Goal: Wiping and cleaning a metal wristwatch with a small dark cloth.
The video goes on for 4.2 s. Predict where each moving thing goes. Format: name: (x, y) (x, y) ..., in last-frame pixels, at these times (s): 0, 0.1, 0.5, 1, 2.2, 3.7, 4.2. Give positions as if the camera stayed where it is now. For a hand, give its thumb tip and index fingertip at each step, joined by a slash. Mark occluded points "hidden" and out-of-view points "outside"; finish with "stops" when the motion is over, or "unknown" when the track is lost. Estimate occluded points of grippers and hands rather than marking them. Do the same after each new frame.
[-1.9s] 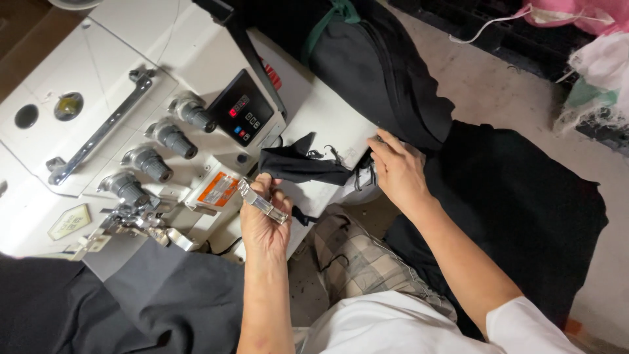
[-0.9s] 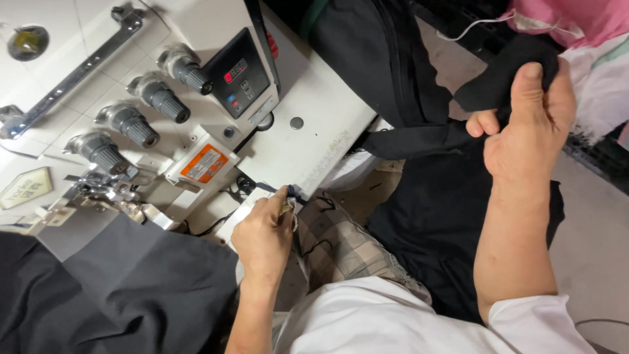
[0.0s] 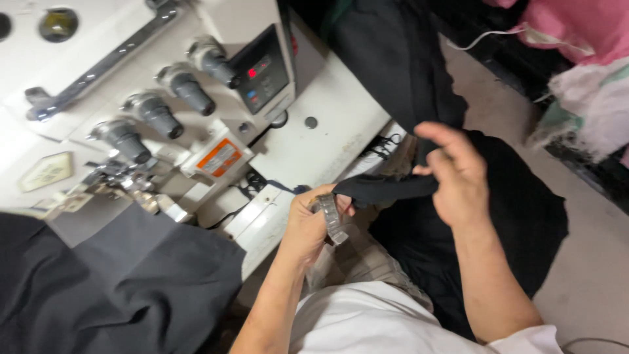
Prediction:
metal wristwatch with gold face: (330, 216) (317, 219) (256, 218) (264, 213) (253, 209) stops
small dark cloth: (388, 188) (351, 192) (347, 166) (310, 192) (302, 195) (277, 241) hidden
left hand: (351, 195)/(351, 193) (336, 198)/(338, 191) (251, 224)/(257, 183) (276, 229)/(260, 194) (250, 220)/(254, 212) (241, 211)/(250, 200) (250, 214)/(254, 196)
right hand: (432, 155)/(424, 124) (367, 191)/(353, 159) (324, 165)/(317, 152) (311, 174)/(300, 168) (284, 196)/(289, 182) (273, 247)/(267, 251) (266, 236)/(260, 232)

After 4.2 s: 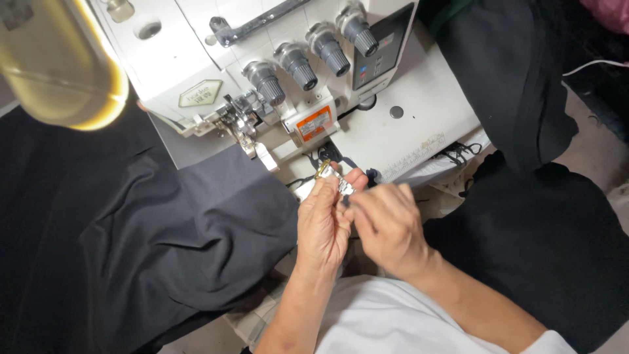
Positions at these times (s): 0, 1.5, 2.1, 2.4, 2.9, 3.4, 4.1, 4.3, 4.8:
metal wristwatch with gold face: (333, 178) hidden (329, 189) (338, 193) (334, 190) (355, 207) (304, 216) (312, 210) (319, 213)
small dark cloth: hidden (393, 193) (371, 220) (370, 209) (365, 203) (380, 188) (386, 169) (361, 201) (346, 217)
left hand: (332, 181)/(335, 166) (306, 187)/(318, 165) (302, 188)/(311, 214) (342, 207)/(346, 219) (338, 199)/(324, 189) (358, 215)/(352, 188) (291, 190)/(328, 194) (303, 191)/(331, 187) (307, 193)/(338, 187)
right hand: (352, 203)/(348, 197) (387, 175)/(388, 174) (348, 200)/(350, 193) (347, 200)/(354, 193) (349, 205)/(356, 199) (376, 199)/(375, 194) (373, 161)/(381, 144) (340, 203)/(340, 187) (326, 214)/(317, 207)

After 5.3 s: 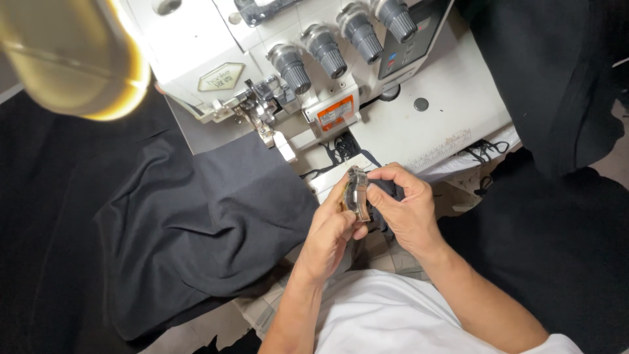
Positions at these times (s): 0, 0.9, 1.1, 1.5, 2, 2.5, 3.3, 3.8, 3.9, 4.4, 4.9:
metal wristwatch with gold face: (356, 194) (353, 196) (354, 195) (352, 195) (350, 193) (340, 199) (344, 193) (342, 191) (342, 190) (341, 187) (338, 194)
small dark cloth: (384, 199) (379, 204) (378, 203) (375, 203) (393, 206) (361, 196) (370, 189) (364, 196) (365, 195) (361, 194) (366, 191)
left hand: (356, 218)/(358, 168) (348, 203)/(364, 198) (354, 207)/(366, 201) (348, 210)/(363, 192) (335, 205)/(344, 192) (333, 196)/(340, 193) (339, 201)/(345, 195) (340, 201)/(345, 198) (338, 201)/(343, 198) (337, 200)/(343, 198) (335, 193)/(342, 193)
right hand: (366, 190)/(367, 181) (354, 203)/(356, 193) (345, 200)/(357, 194) (350, 197)/(359, 188) (373, 190)/(379, 189) (347, 188)/(345, 183) (353, 186)/(355, 176) (350, 194)/(348, 187) (351, 193)/(348, 187) (347, 194)/(344, 191) (354, 188)/(355, 176)

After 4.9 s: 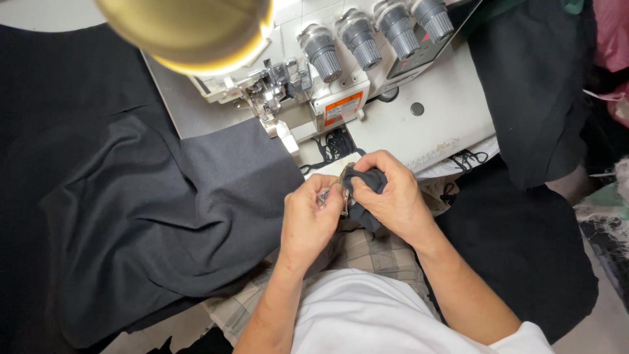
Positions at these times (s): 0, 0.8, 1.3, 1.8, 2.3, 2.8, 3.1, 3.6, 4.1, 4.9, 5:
metal wristwatch with gold face: (339, 189) (348, 181) (346, 177) (349, 179) (341, 177) (356, 184) (358, 188) (338, 198) (336, 197) (340, 194) (346, 191)
small dark cloth: (366, 188) (368, 184) (367, 182) (368, 181) (408, 194) (388, 215) (387, 211) (383, 208) (368, 208) (380, 200) (356, 206)
left hand: (336, 188)/(342, 189) (340, 190)/(349, 188) (340, 189)/(346, 189) (343, 189)/(348, 188) (328, 183)/(328, 180) (346, 194)/(345, 188) (354, 203)/(352, 186) (332, 185)/(341, 192) (329, 179)/(340, 181) (335, 196)/(348, 185) (342, 191)/(357, 182)
right hand: (353, 184)/(355, 172) (352, 179)/(354, 179) (346, 181)/(353, 182) (351, 178)/(357, 180) (410, 164)/(414, 164) (379, 177)/(381, 173) (375, 173)/(380, 169) (371, 169)/(374, 162) (355, 198)/(351, 192) (365, 190)/(368, 175) (350, 202)/(344, 198)

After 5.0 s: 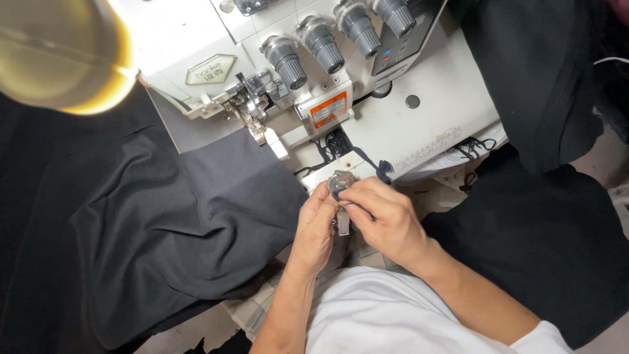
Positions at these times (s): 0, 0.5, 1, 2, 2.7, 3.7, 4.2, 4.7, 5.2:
metal wristwatch with gold face: (341, 190) (346, 198) (341, 184) (349, 191) (342, 202) (324, 199) (327, 193) stops
small dark cloth: (351, 204) (375, 188) (366, 222) (385, 199) (380, 197) (375, 220) (373, 233) (335, 202) (333, 195)
left hand: (337, 190)/(352, 180) (338, 200)/(353, 192) (336, 197)/(345, 172) (347, 207)/(345, 175) (339, 197)/(349, 189) (342, 208)/(333, 187) (335, 199)/(332, 181) stops
right hand: (345, 201)/(338, 197) (368, 165)/(365, 160) (340, 227)/(352, 187) (357, 180)/(366, 161) (353, 172)/(360, 166) unknown

